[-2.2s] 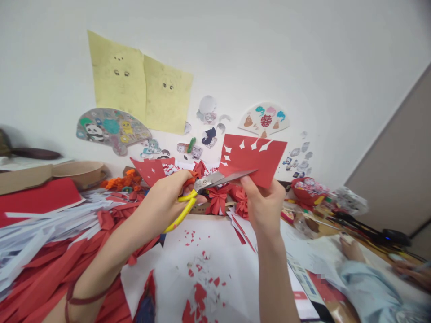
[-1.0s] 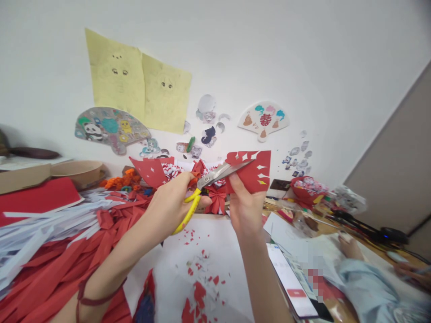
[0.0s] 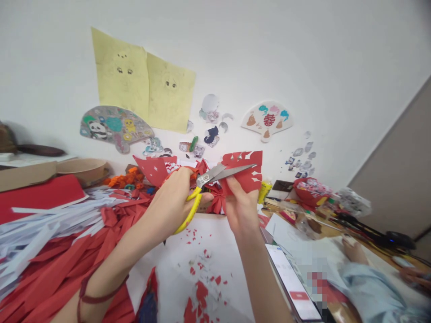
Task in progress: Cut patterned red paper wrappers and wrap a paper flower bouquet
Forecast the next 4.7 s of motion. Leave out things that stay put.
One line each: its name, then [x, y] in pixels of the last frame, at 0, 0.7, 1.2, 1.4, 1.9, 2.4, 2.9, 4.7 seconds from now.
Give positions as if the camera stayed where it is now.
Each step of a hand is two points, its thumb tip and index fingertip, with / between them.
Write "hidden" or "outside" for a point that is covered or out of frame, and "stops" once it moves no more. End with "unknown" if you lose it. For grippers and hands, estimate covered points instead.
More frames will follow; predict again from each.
yellow-handled scissors: [207, 179] [209, 180] [209, 180] [209, 180] [209, 180] [208, 181] [208, 182] [198, 176]
red paper with cut-out pattern: [242, 171] [238, 175] [239, 175] [239, 175] [241, 174] [244, 174] [248, 174] [214, 195]
right hand: [230, 174]/[240, 156] [227, 174]/[229, 164] [227, 175]/[230, 163] [227, 175]/[233, 158] [228, 175]/[234, 162] [230, 176]/[239, 162] [233, 178]/[238, 172] [215, 198]/[222, 194]

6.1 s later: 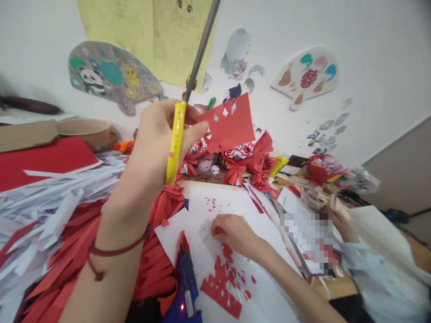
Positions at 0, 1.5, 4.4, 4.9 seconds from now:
yellow-handled scissors: [187, 92] [209, 105] [205, 109] [222, 122]
red paper with cut-out pattern: [228, 124] [238, 136] [242, 130] [263, 147]
left hand: [207, 127]/[200, 124] [229, 136]/[210, 133] [233, 126]/[213, 129] [241, 140]/[227, 141]
right hand: [218, 235]/[214, 237] [216, 205]/[214, 205] unknown

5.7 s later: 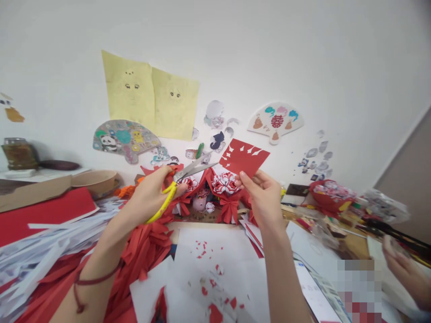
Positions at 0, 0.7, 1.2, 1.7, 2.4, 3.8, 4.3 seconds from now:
yellow-handled scissors: [185, 173] [197, 186] [195, 186] [196, 185] [199, 184] [205, 183] [204, 181]
red paper with cut-out pattern: [244, 158] [224, 165] [222, 166] [223, 166] [226, 165] [234, 162] [230, 160]
left hand: [186, 184]/[177, 179] [198, 195]/[191, 191] [202, 194]/[188, 193] [202, 194]/[189, 193] [208, 193]/[195, 193] [213, 191]/[197, 197] [209, 190]/[193, 194]
right hand: [241, 173]/[240, 169] [225, 178]/[225, 166] [224, 181]/[223, 170] [224, 179]/[224, 166] [227, 177]/[228, 164] [228, 175]/[230, 172] [229, 174]/[229, 167]

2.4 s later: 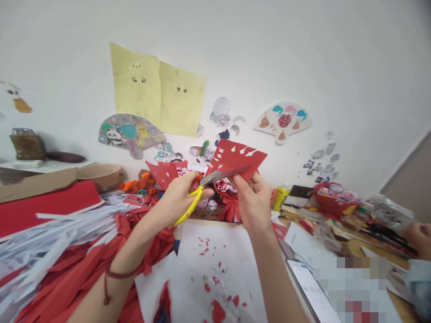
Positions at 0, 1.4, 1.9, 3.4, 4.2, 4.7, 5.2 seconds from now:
yellow-handled scissors: [207, 180] [213, 180] [212, 178] [213, 184] [214, 190] stops
red paper with cut-out pattern: [236, 162] [245, 159] [240, 158] [235, 165] [235, 171] stops
left hand: [216, 191]/[202, 190] [221, 189]/[204, 194] [217, 187]/[201, 191] [215, 195]/[201, 191] [216, 200]/[205, 191] [216, 202]/[205, 195] [209, 198]/[205, 196]
right hand: [237, 174]/[238, 162] [238, 173]/[240, 170] [239, 172]/[239, 164] [239, 180]/[236, 173] [241, 189]/[239, 182] stops

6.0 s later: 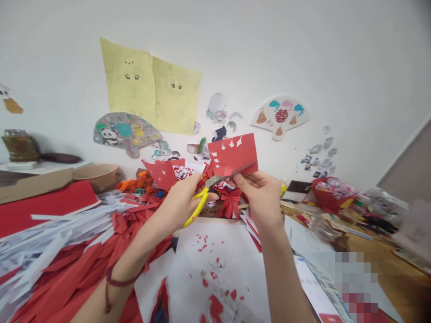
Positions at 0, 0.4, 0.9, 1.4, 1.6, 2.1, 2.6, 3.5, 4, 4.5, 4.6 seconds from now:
red paper with cut-out pattern: [233, 156] [234, 155] [229, 152] [242, 149] [244, 147] [230, 151] [230, 151] [230, 150] stops
right hand: [234, 173]/[233, 169] [234, 171]/[234, 171] [236, 170]/[233, 168] [246, 167]/[244, 160] [246, 167]/[245, 158] [235, 171]/[234, 165] [235, 172]/[235, 166] [235, 172]/[235, 167] [236, 171]/[236, 167] stops

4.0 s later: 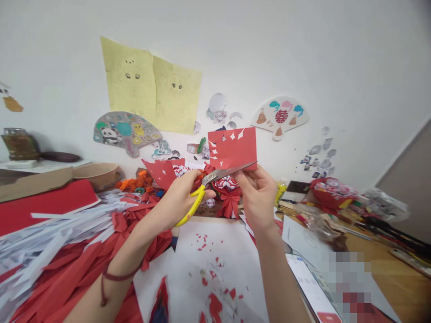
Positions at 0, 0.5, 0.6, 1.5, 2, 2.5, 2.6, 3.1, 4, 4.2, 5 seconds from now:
yellow-handled scissors: [210, 179] [210, 179] [210, 179] [212, 181] [212, 183] [213, 183] [213, 182] [213, 183] [214, 192] [211, 185] [208, 179]
red paper with cut-out pattern: [232, 150] [233, 149] [233, 149] [237, 152] [236, 155] [236, 155] [237, 153] [234, 163] [235, 170] [250, 158] [271, 144]
left hand: [217, 191]/[204, 188] [218, 190]/[203, 188] [219, 191]/[204, 188] [215, 193]/[202, 191] [214, 194]/[200, 192] [215, 194]/[200, 192] [216, 193]/[203, 192] [216, 193]/[203, 191] [217, 202]/[200, 196] [212, 194]/[197, 190] [210, 190]/[199, 185]
right hand: [236, 171]/[236, 167] [238, 172]/[237, 166] [239, 172]/[238, 167] [242, 174]/[243, 163] [245, 177]/[244, 166] [244, 177]/[243, 167] [244, 175]/[244, 166] [253, 168]/[251, 170] [256, 169]/[253, 167] [266, 164]/[265, 162] [260, 163]/[263, 161]

